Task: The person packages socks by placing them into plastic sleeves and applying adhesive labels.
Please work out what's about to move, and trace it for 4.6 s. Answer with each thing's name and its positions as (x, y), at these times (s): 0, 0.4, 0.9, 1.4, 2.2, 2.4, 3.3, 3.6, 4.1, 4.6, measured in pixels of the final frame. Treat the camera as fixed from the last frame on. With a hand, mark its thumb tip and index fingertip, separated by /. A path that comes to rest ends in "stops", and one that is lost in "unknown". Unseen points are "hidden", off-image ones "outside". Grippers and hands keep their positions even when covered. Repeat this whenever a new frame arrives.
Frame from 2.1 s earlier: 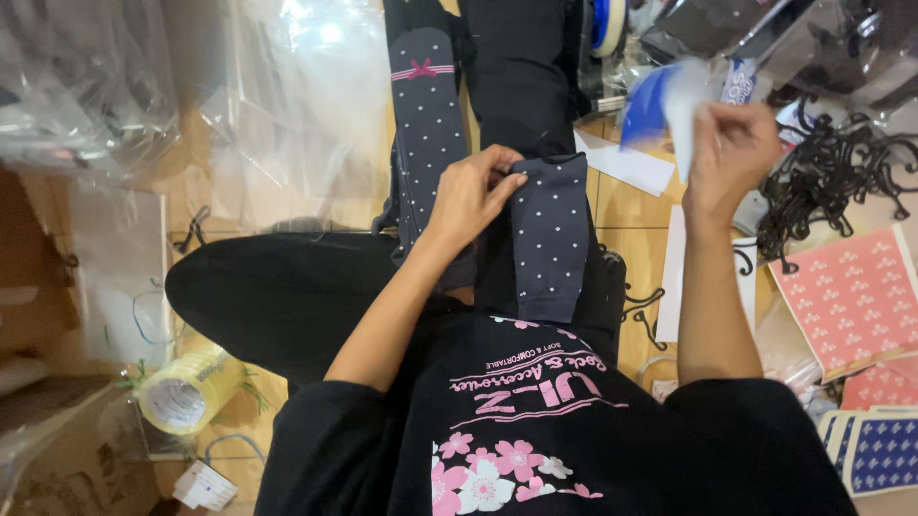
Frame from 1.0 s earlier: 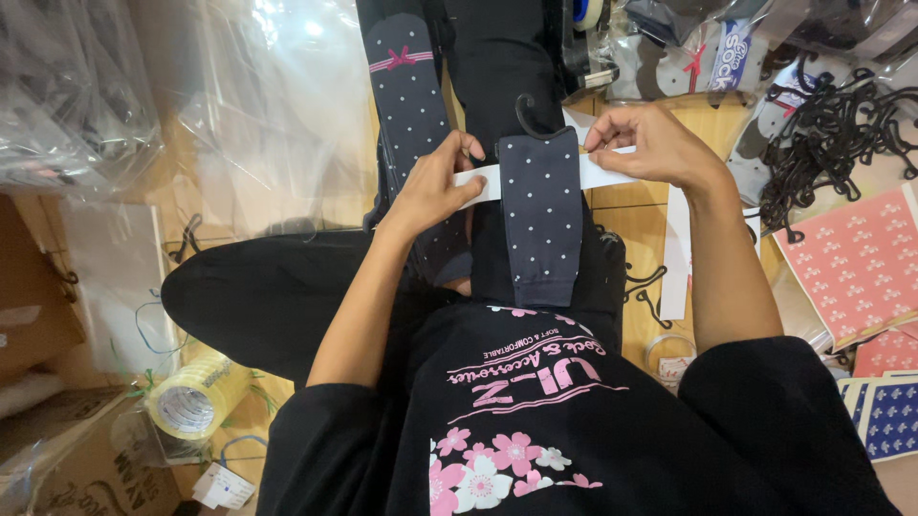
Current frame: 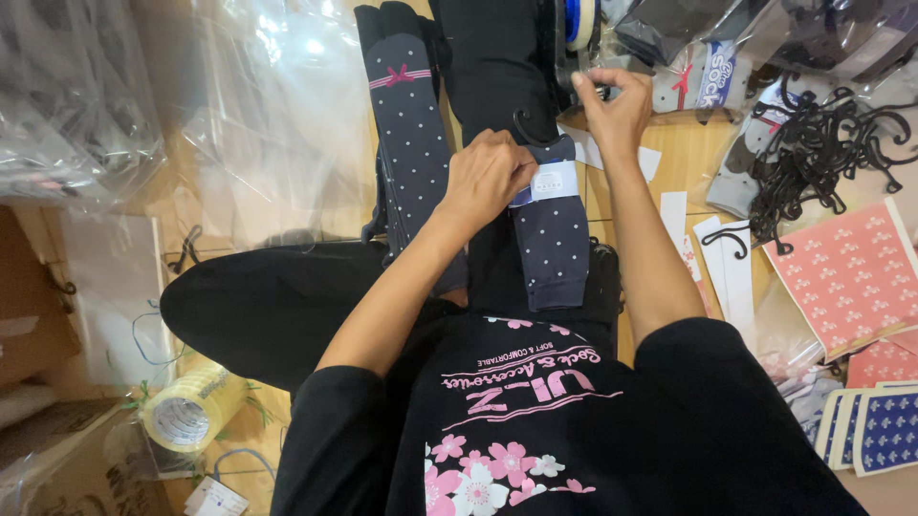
gray polka-dot sock pair: (551, 226) (549, 227) (553, 224) (549, 221) (495, 226) (490, 204) (582, 272) (564, 251) (573, 220) (560, 221)
blue and white label band: (546, 182) (545, 183) (541, 185) (537, 186) (484, 205) (481, 184) (576, 255) (541, 224) (567, 211) (556, 213)
clear plastic sleeve: hidden hidden (293, 145) (293, 145) (320, 174) (439, 166) (412, 169) (418, 177) (451, 140) (444, 147)
black plastic sock hanger: (529, 129) (527, 127) (522, 132) (508, 128) (470, 118) (475, 86) (500, 201) (500, 190) (499, 172) (499, 155)
left hand: (527, 161)/(511, 174) (530, 168)/(524, 171) (528, 170)/(525, 172) (294, 169)/(280, 182) (230, 206)/(250, 206) (365, 205)/(376, 203) (388, 180)/(386, 208) (400, 182)/(399, 211) (449, 171)/(448, 193) (423, 154)/(427, 176)
right hand: (582, 75)/(592, 77) (588, 122)/(592, 123) (562, 181)/(602, 182) (515, 202)/(559, 164) (504, 204)/(473, 188) (488, 185)/(489, 192) (595, 227)/(557, 164) (568, 202)/(538, 146) (585, 189)/(597, 108) (572, 197)/(585, 115)

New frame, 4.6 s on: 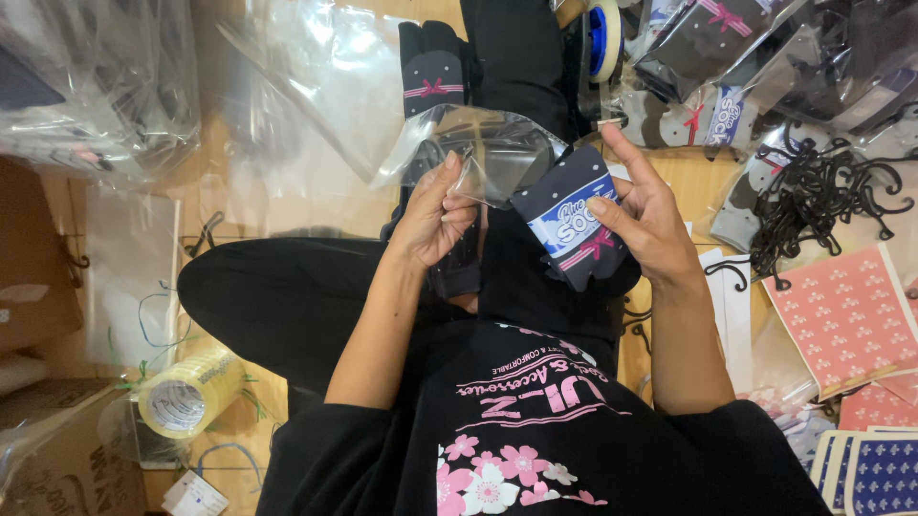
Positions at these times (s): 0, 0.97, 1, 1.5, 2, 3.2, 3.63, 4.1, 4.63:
gray polka-dot sock pair: (577, 226) (565, 216) (564, 213) (541, 145) (603, 208) (512, 157) (556, 236) (561, 119) (538, 122)
blue and white label band: (574, 218) (566, 172) (562, 176) (531, 120) (599, 176) (488, 139) (503, 291) (559, 67) (546, 77)
clear plastic sleeve: (473, 151) (521, 72) (520, 71) (525, 99) (604, 204) (513, 155) (568, 197) (558, 120) (536, 127)
left hand: (456, 153)/(456, 174) (557, 167)/(552, 120) (552, 164)/(550, 118) (574, 200)/(560, 191) (605, 313)/(598, 305) (406, 102)/(408, 92) (578, 211)/(560, 175) (537, 195)/(544, 188) (510, 181)/(504, 195)
right hand: (591, 203)/(607, 131) (551, 188)/(563, 190) (550, 197)/(568, 185) (578, 202)/(629, 156) (614, 151)/(618, 144) (630, 168)/(621, 183) (797, 130)/(659, 140) (602, 194)/(608, 187) (607, 125)/(607, 139)

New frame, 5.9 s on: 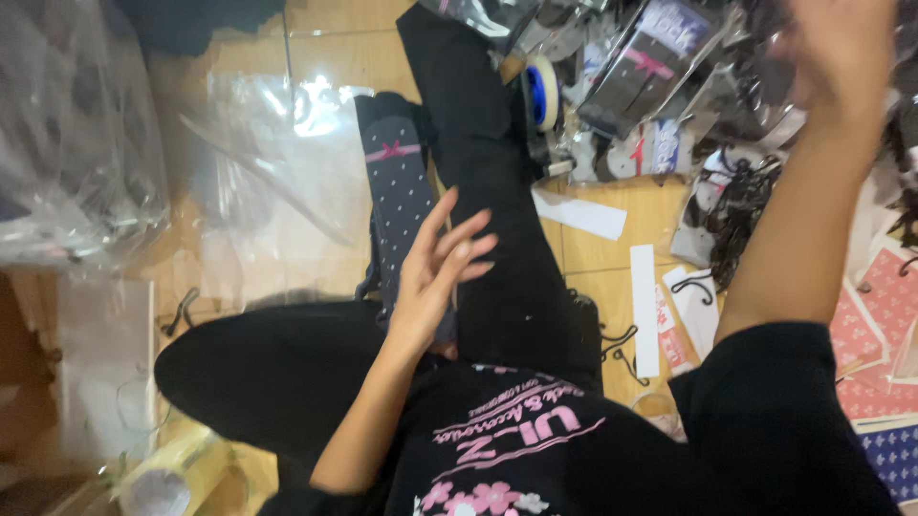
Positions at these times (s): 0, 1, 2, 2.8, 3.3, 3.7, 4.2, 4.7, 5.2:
gray polka-dot sock pair: (400, 204) (392, 196) (424, 264) (421, 263) (431, 268) (449, 250) (520, 267) (511, 261) (512, 288)
blue and white label band: (581, 214) (581, 214) (581, 214) (581, 214) (581, 214) (581, 214) (581, 214) (556, 210) (610, 170)
bunch of black plastic hangers: (746, 208) hidden (629, 225) (581, 285) (574, 301) stops
left hand: (463, 247)/(449, 197) (405, 217)/(406, 195) (413, 247)/(409, 241) (407, 225)/(413, 228) (423, 228)/(423, 253) (468, 286)/(412, 230) (488, 264)/(486, 229) (513, 284)/(487, 258) (489, 242)/(471, 231)
right hand: (779, 17)/outside (427, 142)/(411, 115) (647, 235)/(648, 225) (589, 235)/(586, 234) (431, 214)/(429, 221) (453, 255)/(455, 207) (571, 230)/(585, 201) (573, 225)/(577, 209) (623, 178)/(631, 178)

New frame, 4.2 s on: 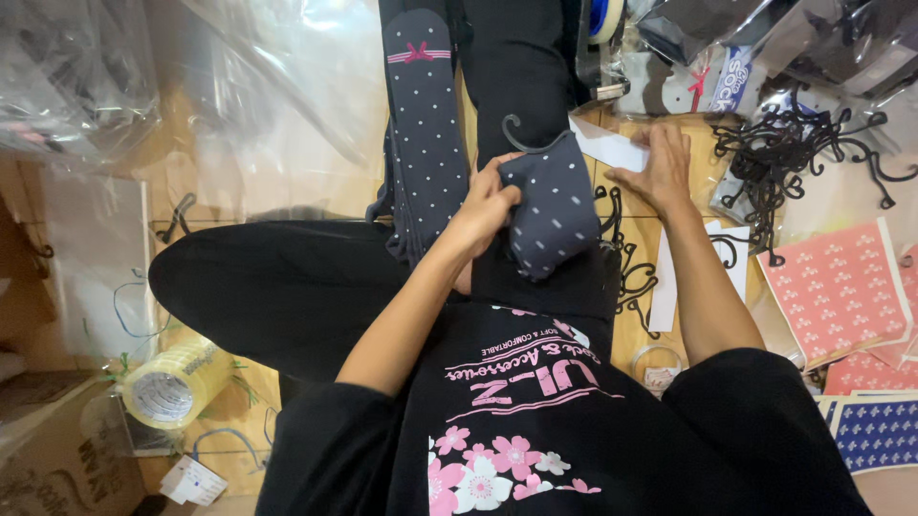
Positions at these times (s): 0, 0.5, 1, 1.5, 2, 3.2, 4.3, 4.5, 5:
gray polka-dot sock pair: (552, 205) (547, 196) (543, 227) (548, 220) (553, 228) (570, 224) (449, 201) (424, 185) (456, 184)
blue and white label band: (608, 146) (602, 143) (690, 92) (610, 174) (569, 175) (551, 179) (385, 204) (363, 195) (394, 203)
clear plastic sleeve: (294, 107) (294, 107) (294, 107) (294, 107) (294, 107) (294, 107) (380, 189) (385, 173) (274, 144)
black plastic sock hanger: (516, 135) (515, 116) (529, 128) (546, 118) (554, 116) (543, 111) hidden hidden (440, 70)
left hand: (519, 197)/(520, 158) (550, 222)/(521, 190) (527, 171)/(506, 157) (491, 176)/(498, 157) (555, 155)/(537, 158) (553, 152)/(544, 154) (316, 199)/(348, 213) (326, 221)/(287, 208) (257, 193)/(263, 184)
right hand: (612, 169)/(635, 136) (615, 163)/(624, 146) (696, 107)/(706, 109) (602, 171)/(600, 163) (571, 167)/(570, 168) (574, 166)/(576, 168) (499, 137)/(465, 96) (413, 178)/(438, 83) (460, 147)/(462, 94)

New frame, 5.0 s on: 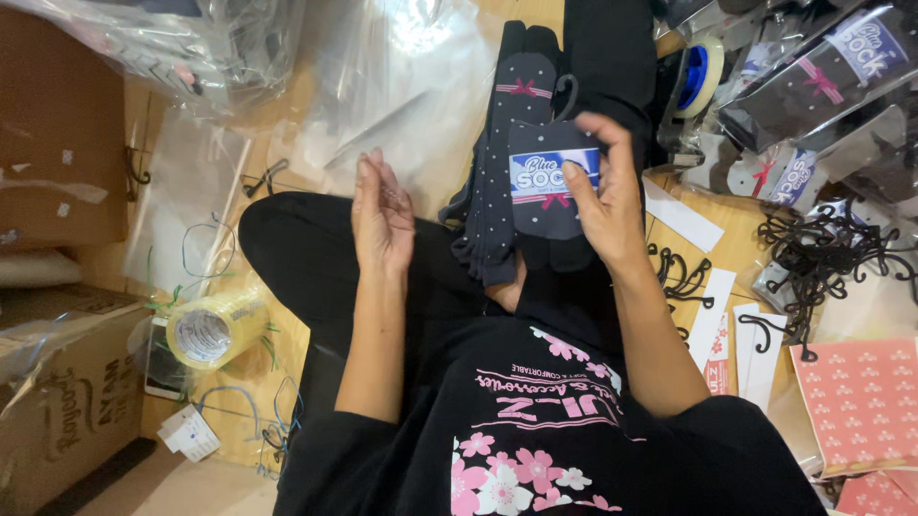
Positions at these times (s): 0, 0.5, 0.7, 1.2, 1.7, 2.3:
gray polka-dot sock pair: (554, 193) (528, 189) (551, 184) (654, 256) (642, 238) (630, 255)
blue and white label band: (554, 172) (528, 170) (555, 176) (649, 248) (641, 210) (636, 218)
clear plastic sleeve: (394, 129) (430, 153) (512, 179) (555, 169) (624, 117) (628, 129)
black plastic sock hanger: (568, 97) (574, 89) (576, 86) (595, 185) hidden hidden
left hand: (368, 165)/(372, 160) (488, 199)/(454, 171) (496, 196)/(507, 195) (564, 172)/(573, 195) (626, 180)/(620, 115) (635, 203)/(634, 201)
right hand: (570, 163)/(584, 119) (515, 204)/(517, 172) (567, 170)/(567, 211) (678, 228)/(691, 158) (657, 222)/(647, 234) (642, 253)/(680, 212)

